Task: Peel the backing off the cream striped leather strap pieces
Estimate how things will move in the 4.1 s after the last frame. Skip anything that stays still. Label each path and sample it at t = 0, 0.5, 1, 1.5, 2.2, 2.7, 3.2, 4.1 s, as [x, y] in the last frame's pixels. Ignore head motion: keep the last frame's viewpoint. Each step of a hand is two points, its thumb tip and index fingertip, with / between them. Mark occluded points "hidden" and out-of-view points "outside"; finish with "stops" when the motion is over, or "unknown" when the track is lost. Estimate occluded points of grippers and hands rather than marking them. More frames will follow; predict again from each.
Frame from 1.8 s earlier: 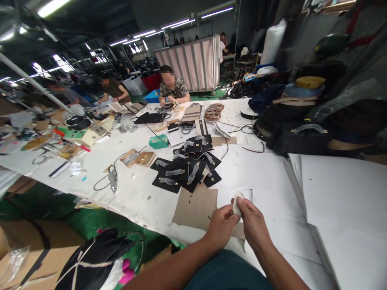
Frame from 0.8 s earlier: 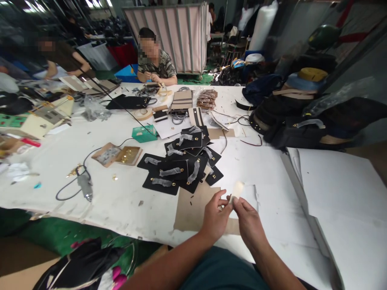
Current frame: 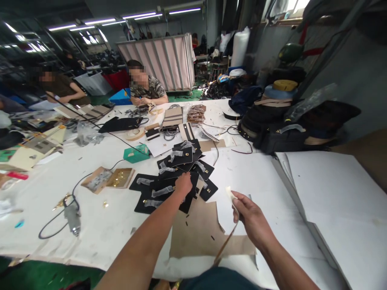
strip of beige adhesive tape: [234, 213] [224, 220] [224, 235] [225, 243] [225, 247] [226, 248] [221, 252] [221, 242]
cream striped leather panel with black face: [189, 192] [197, 201] [203, 228] [209, 231] [205, 223] [207, 229] [206, 222] [210, 200]
left hand: [191, 182]/[190, 175] [195, 200]/[192, 184] [201, 206]/[204, 206] [211, 212]/[212, 210] [205, 202]/[205, 201] [203, 232]/[196, 227] [214, 242]/[215, 241] [218, 224]/[217, 223]
right hand: [234, 199]/[231, 197] [218, 195]/[219, 203] [214, 205]/[217, 210] [212, 209]/[218, 217] [202, 240]/[203, 247] [224, 236]/[225, 238] [217, 242]/[219, 246] [217, 230]/[222, 235]

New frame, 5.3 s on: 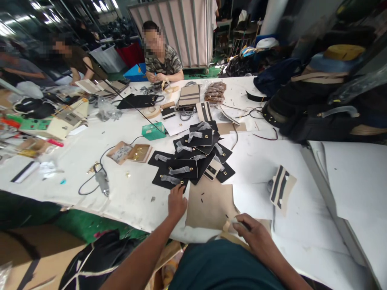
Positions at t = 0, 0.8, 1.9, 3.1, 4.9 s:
strip of beige adhesive tape: [230, 224] [230, 226] [233, 219] [247, 229] [250, 224]
cream striped leather panel with black face: [169, 181] [168, 203] [220, 223] [243, 212] [234, 200]
left hand: [185, 198]/[187, 187] [177, 209]/[179, 192] [206, 201]/[214, 197] [235, 194]/[233, 191] [241, 212]/[238, 212]
right hand: [234, 223]/[236, 230] [233, 221]/[234, 228] [230, 205]/[229, 212] [234, 194]/[237, 196] [249, 215]/[247, 214]

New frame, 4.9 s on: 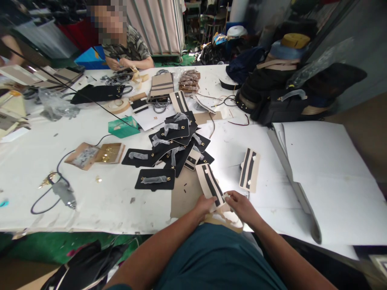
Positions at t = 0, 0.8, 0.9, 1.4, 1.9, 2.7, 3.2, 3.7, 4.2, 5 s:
strip of beige adhesive tape: [228, 205] [227, 207] [228, 207] [223, 207] [218, 208] [215, 208] [217, 199] [223, 208] [222, 186] [222, 201]
cream striped leather panel with black face: [210, 186] [217, 173] [219, 172] [223, 173] [262, 150] stops
cream striped leather panel with black face: [155, 179] [155, 179] [155, 179] [155, 179] [155, 179] [142, 190] [195, 197] [212, 203] [217, 194] [204, 196]
left hand: [220, 196]/[218, 197] [223, 193]/[223, 191] [223, 192]/[223, 193] [223, 190]/[224, 188] [209, 176]/[208, 169] [157, 200]/[160, 179] [194, 189]/[199, 185] [215, 192]/[218, 190] [212, 174]/[211, 175] [196, 194]/[191, 194]
right hand: [226, 197]/[225, 197] [222, 193]/[226, 198] [222, 193]/[226, 198] [222, 199]/[226, 205] [227, 209]/[228, 212] [218, 203]/[221, 212] [216, 190]/[218, 200] [215, 186]/[220, 196] [212, 187]/[213, 193] [218, 197]/[221, 204]

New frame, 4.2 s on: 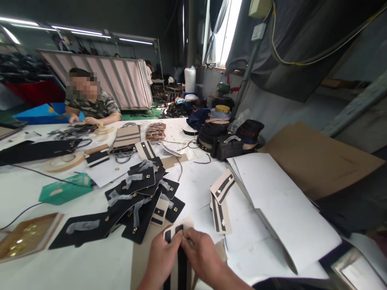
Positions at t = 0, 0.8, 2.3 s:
strip of beige adhesive tape: [191, 242] [194, 264] [199, 271]
cream striped leather panel with black face: [180, 256] [172, 265] [183, 230]
left hand: [180, 228]/[180, 230] [169, 264]/[163, 266] [191, 262]/[195, 267]
right hand: [180, 247]/[182, 255] [188, 259]/[194, 269] [193, 262]/[203, 271]

